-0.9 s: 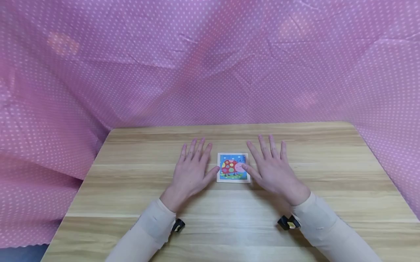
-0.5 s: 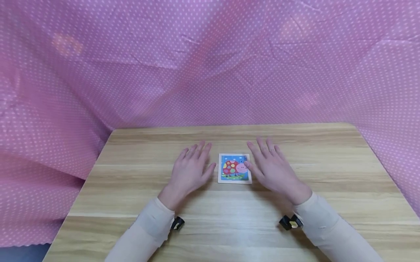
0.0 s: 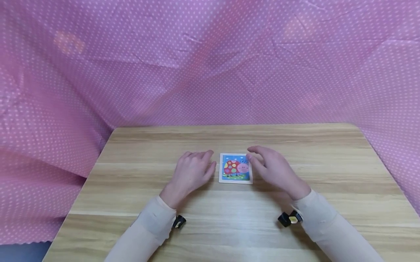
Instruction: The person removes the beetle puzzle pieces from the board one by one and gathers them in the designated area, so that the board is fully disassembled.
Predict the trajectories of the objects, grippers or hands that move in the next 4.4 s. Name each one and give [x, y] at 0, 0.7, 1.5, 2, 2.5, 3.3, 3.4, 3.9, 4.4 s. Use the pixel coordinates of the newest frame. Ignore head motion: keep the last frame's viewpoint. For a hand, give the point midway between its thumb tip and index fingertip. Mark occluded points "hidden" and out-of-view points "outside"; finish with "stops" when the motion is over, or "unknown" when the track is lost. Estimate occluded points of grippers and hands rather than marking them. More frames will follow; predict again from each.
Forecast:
left hand: [211, 158] [222, 169] [228, 170] [230, 170] unknown
right hand: [244, 152] [239, 151] [234, 150] [229, 150] [225, 154] stops

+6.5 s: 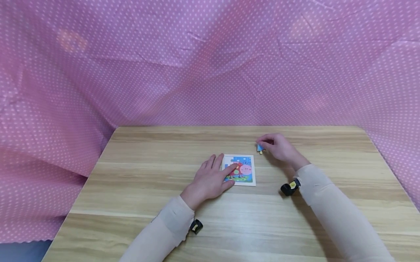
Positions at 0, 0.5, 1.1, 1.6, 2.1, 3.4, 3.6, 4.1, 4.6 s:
right hand: [255, 143] [255, 143] [255, 143] [252, 142] [243, 146] [229, 160] [229, 159] [230, 157] [233, 150]

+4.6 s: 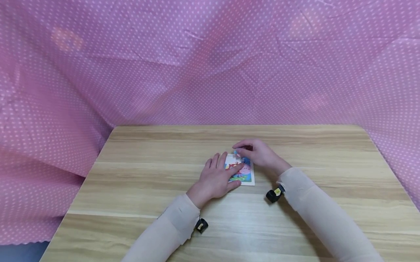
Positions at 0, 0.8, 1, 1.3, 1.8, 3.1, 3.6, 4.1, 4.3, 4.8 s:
blue edge puzzle piece with red bottom: [237, 154] [245, 152] [249, 150] [254, 148] [263, 147] [270, 146] [271, 146] stops
right hand: [232, 150] [242, 147] [245, 146] [252, 144] [261, 143] [266, 142] [262, 143] [247, 153] [243, 155] [240, 161]

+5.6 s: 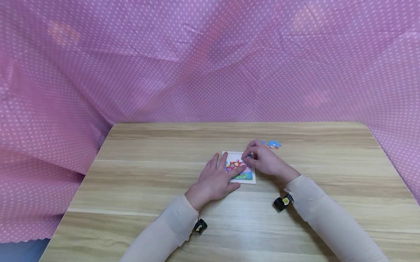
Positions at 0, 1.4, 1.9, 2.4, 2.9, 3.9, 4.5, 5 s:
blue corner puzzle piece with antennae: [247, 157] [249, 156] [255, 152] [262, 150] [271, 146] [286, 143] stops
right hand: [240, 160] [244, 153] [249, 149] [256, 147] [265, 144] [281, 139] stops

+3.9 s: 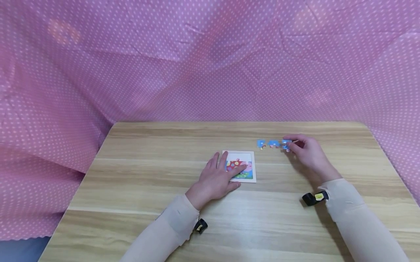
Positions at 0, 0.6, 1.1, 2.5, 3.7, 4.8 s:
right hand: [282, 141] [283, 140] [282, 141] [273, 142] [236, 153] [229, 162]

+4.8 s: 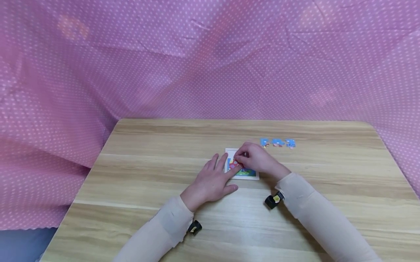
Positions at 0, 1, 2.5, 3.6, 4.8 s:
puzzle piece with red spotted shell: [232, 163] [233, 162] [232, 162] [242, 156] [255, 161]
right hand: [232, 159] [231, 159] [231, 158] [242, 152] [256, 157]

